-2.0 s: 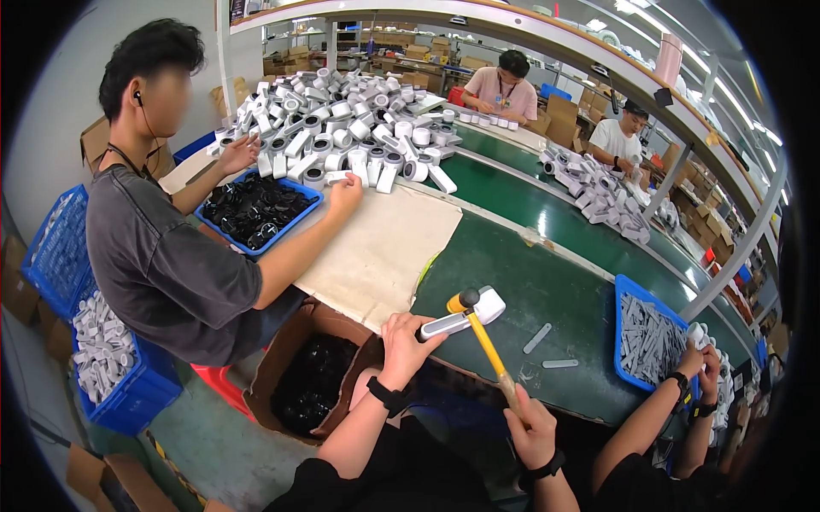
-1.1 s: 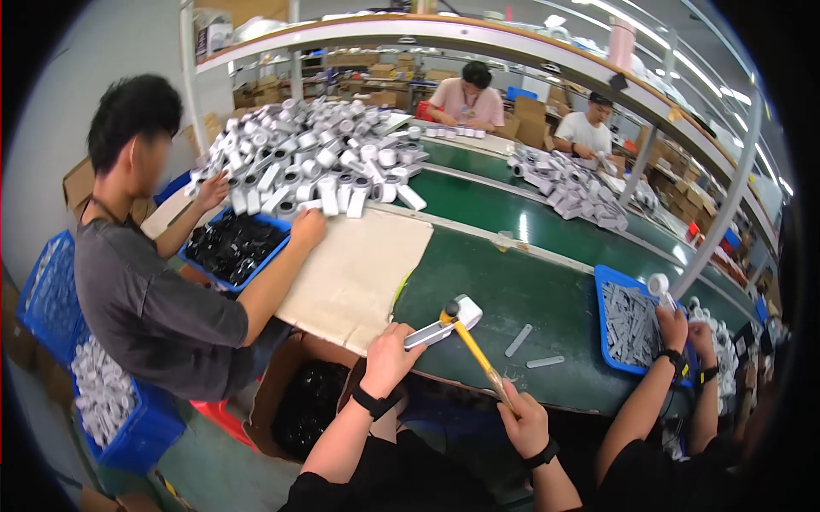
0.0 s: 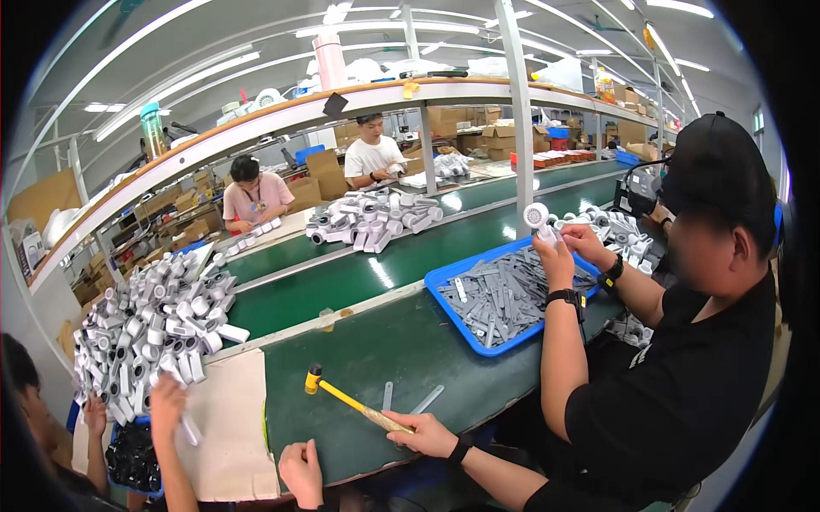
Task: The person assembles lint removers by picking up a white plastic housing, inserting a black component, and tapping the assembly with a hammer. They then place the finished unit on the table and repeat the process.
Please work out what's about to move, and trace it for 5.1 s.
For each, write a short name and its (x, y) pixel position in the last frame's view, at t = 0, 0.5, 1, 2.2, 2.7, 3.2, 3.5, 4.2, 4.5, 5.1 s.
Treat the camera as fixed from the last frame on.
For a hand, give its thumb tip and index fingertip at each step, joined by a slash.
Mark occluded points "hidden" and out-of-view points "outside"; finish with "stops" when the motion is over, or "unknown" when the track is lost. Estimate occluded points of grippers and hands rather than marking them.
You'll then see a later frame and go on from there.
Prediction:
yellow-handled mallet: (352, 403) (354, 398) (355, 397) (355, 397) (354, 395) (379, 394) (420, 408) (446, 399) (426, 412) (386, 440)
white lint remover: (542, 224) (542, 224) (542, 224) (542, 224) (542, 224) (542, 224) (422, 316) (398, 326) (349, 364) (320, 429)
left hand: (312, 443)/(310, 451) (313, 445)/(308, 459) (319, 446)/(309, 461) (319, 447)/(311, 461) (318, 446)/(310, 460) (363, 417)/(352, 418) (445, 344)/(433, 318) (401, 324)/(393, 309) (345, 365)/(334, 355) (321, 448)/(307, 440)
right hand: (391, 438)/(383, 411) (394, 437)/(388, 410) (395, 437)/(388, 409) (396, 438)/(390, 412) (396, 439)/(389, 411) (418, 451)/(413, 419) (464, 463)/(464, 427) (479, 456)/(478, 424) (465, 466)/(463, 433) (442, 484)/(430, 455)

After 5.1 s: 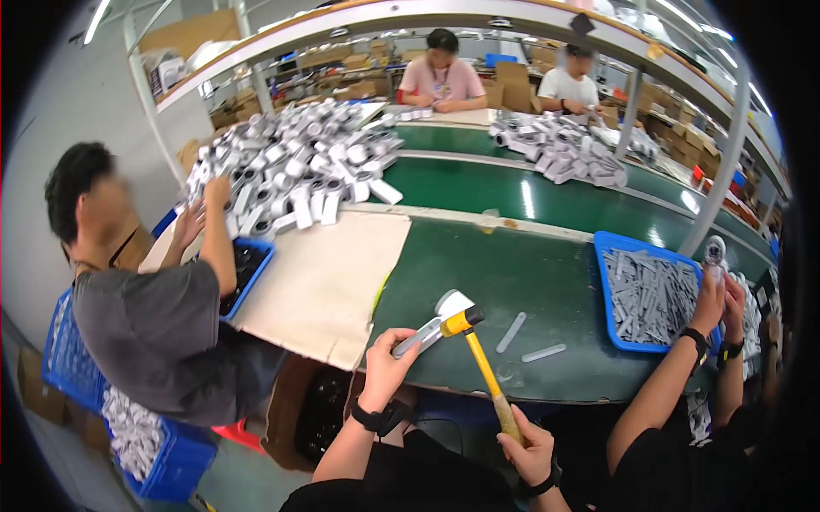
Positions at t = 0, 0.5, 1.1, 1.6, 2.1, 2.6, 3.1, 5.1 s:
yellow-handled mallet: (486, 369) (480, 351) (471, 352) (457, 365) (465, 349) (439, 370) (463, 364) (457, 349)
white lint remover: (433, 326) (435, 331) (435, 329) (435, 326) (431, 331) (429, 329) (430, 332) (398, 338)
left hand: (421, 345)/(411, 331) (421, 350)/(411, 342) (422, 347)/(414, 340) (423, 351)/(412, 339) (413, 359)/(402, 346) (414, 359)/(401, 348) (416, 359)/(404, 346) (398, 355)/(385, 350)
right hand: (501, 439)/(513, 405) (503, 418)/(511, 386) (508, 415)/(509, 385) (498, 422)/(495, 394) (494, 417)/(492, 387) (489, 423)/(483, 397) (503, 421)/(499, 393) (484, 413)/(479, 386)

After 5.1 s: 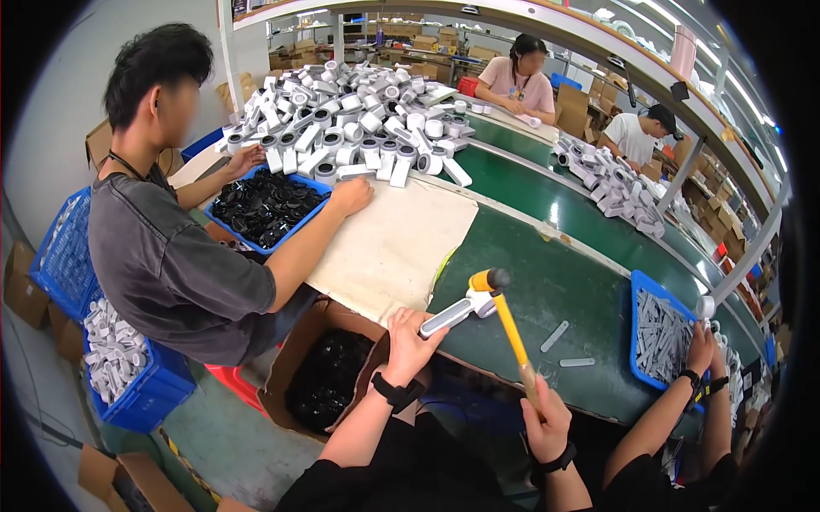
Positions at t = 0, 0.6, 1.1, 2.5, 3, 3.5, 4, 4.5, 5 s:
yellow-handled mallet: (514, 335) (501, 332) (501, 338) (496, 338) (522, 338) (517, 307) (531, 307) (551, 360) (563, 364)
white lint remover: (457, 312) (464, 306) (467, 305) (460, 310) (363, 243) (371, 238) hidden hidden hidden
white lint remover: hidden hidden hidden hidden hidden hidden (616, 315) (615, 318) (573, 284)
left hand: (444, 330)/(433, 322) (453, 321)/(444, 313) (457, 321)/(447, 313) (440, 328)/(428, 318) (354, 275)/(335, 263) (456, 303)/(445, 311) (473, 316)/(463, 319) (592, 367)/(604, 345) (551, 301)/(554, 286)
right hand: (522, 402)/(529, 375) (526, 399)/(534, 368) (517, 404)/(523, 375) (519, 400)/(526, 371) (525, 401)/(540, 374) (518, 361)/(531, 336) (523, 372)/(540, 346) (539, 436)/(560, 408) (546, 437)/(569, 409)

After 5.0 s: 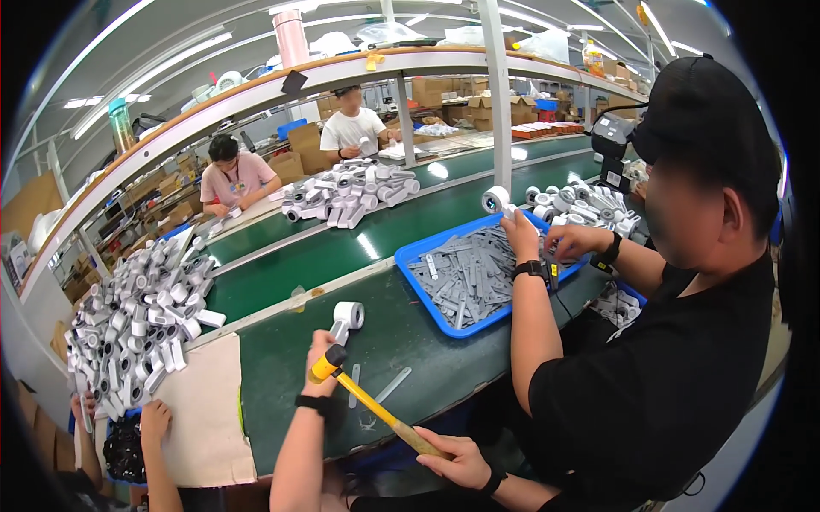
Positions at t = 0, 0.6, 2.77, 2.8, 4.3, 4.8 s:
yellow-handled mallet: (372, 404) (329, 412) (330, 419) (330, 416) (315, 428) (307, 454)
white lint remover: (342, 326) (295, 409) (299, 411) (300, 411) (287, 425) (289, 419)
left hand: (344, 350)/(333, 339) (297, 431)/(285, 425) (303, 441)/(288, 439) (304, 441)/(288, 439) (292, 449)/(278, 445) (295, 448)/(277, 447)
right hand: (421, 462)/(417, 428) (390, 451)/(374, 424) (398, 444)/(375, 425) (398, 444)/(375, 424) (380, 459)/(355, 442) (378, 477)/(351, 462)

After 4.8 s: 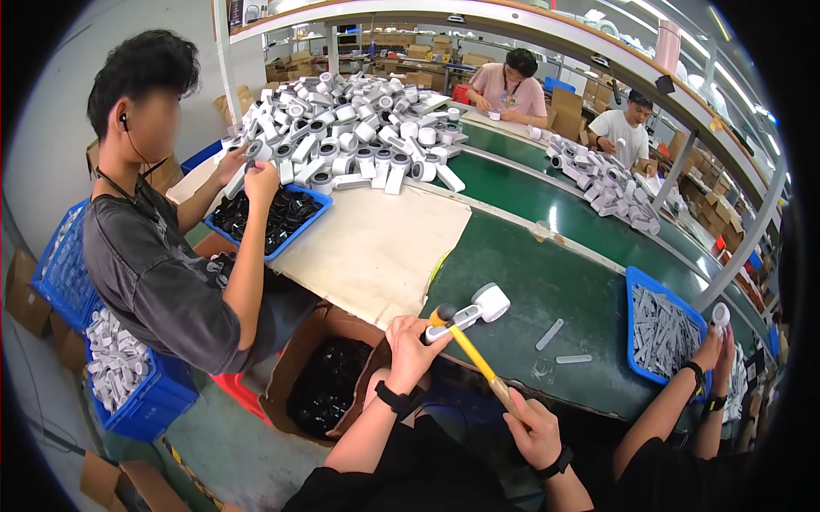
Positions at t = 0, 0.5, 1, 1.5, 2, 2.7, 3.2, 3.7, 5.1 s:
yellow-handled mallet: (474, 356) (513, 338) (517, 347) (518, 347) (521, 349) (520, 350) (557, 355) (621, 368) (509, 341)
white lint remover: (469, 314) (464, 317) (463, 317) (463, 319) (463, 319) (463, 317) (420, 252) (408, 258) (408, 258)
white lint remover: hidden hidden hidden hidden (593, 331) (593, 331) (593, 331) (590, 319) (486, 313)
left hand: (449, 339)/(434, 326) (447, 338)/(438, 325) (430, 345)/(422, 333) (419, 332)/(418, 332) (426, 348)/(418, 331) (432, 344)/(423, 332) (426, 300)/(419, 276) (580, 372)/(584, 358) (466, 329)/(458, 320)
right hand: (507, 420)/(508, 392) (531, 401)/(539, 373) (524, 408)/(537, 379) (524, 410)/(537, 382) (524, 412)/(538, 382) (523, 411)/(536, 382) (551, 416)/(570, 391) (592, 432)/(614, 410) (536, 409)/(544, 379)

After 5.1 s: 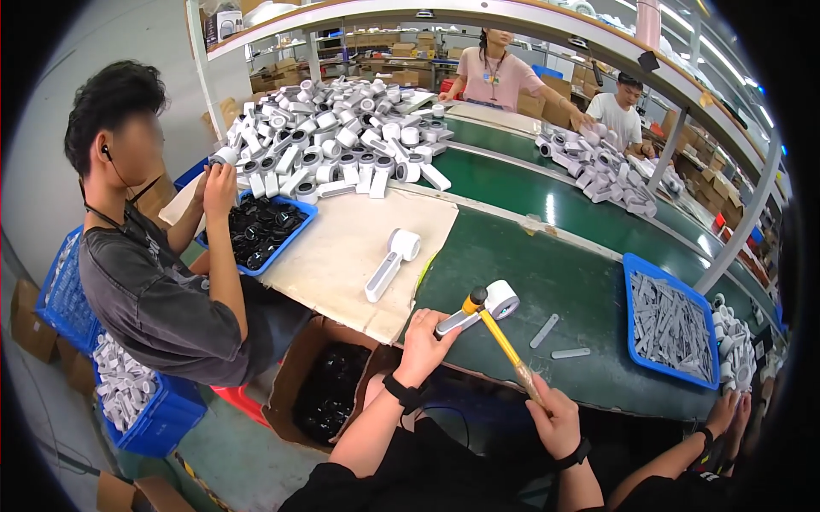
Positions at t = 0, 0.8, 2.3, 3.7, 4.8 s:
yellow-handled mallet: (501, 340) (481, 350) (520, 334) (466, 368) (520, 342)
white lint remover: (477, 312) (479, 311) (478, 312) (467, 320) (393, 254)
left hand: (458, 330)/(449, 322) (456, 335)/(443, 323) (456, 333)/(447, 321) (447, 343)/(435, 330) (385, 276)/(372, 266)
right hand: (533, 407)/(539, 377) (524, 408)/(525, 379) (539, 399)/(545, 371) (508, 425)/(509, 397) (533, 409)/(545, 381)

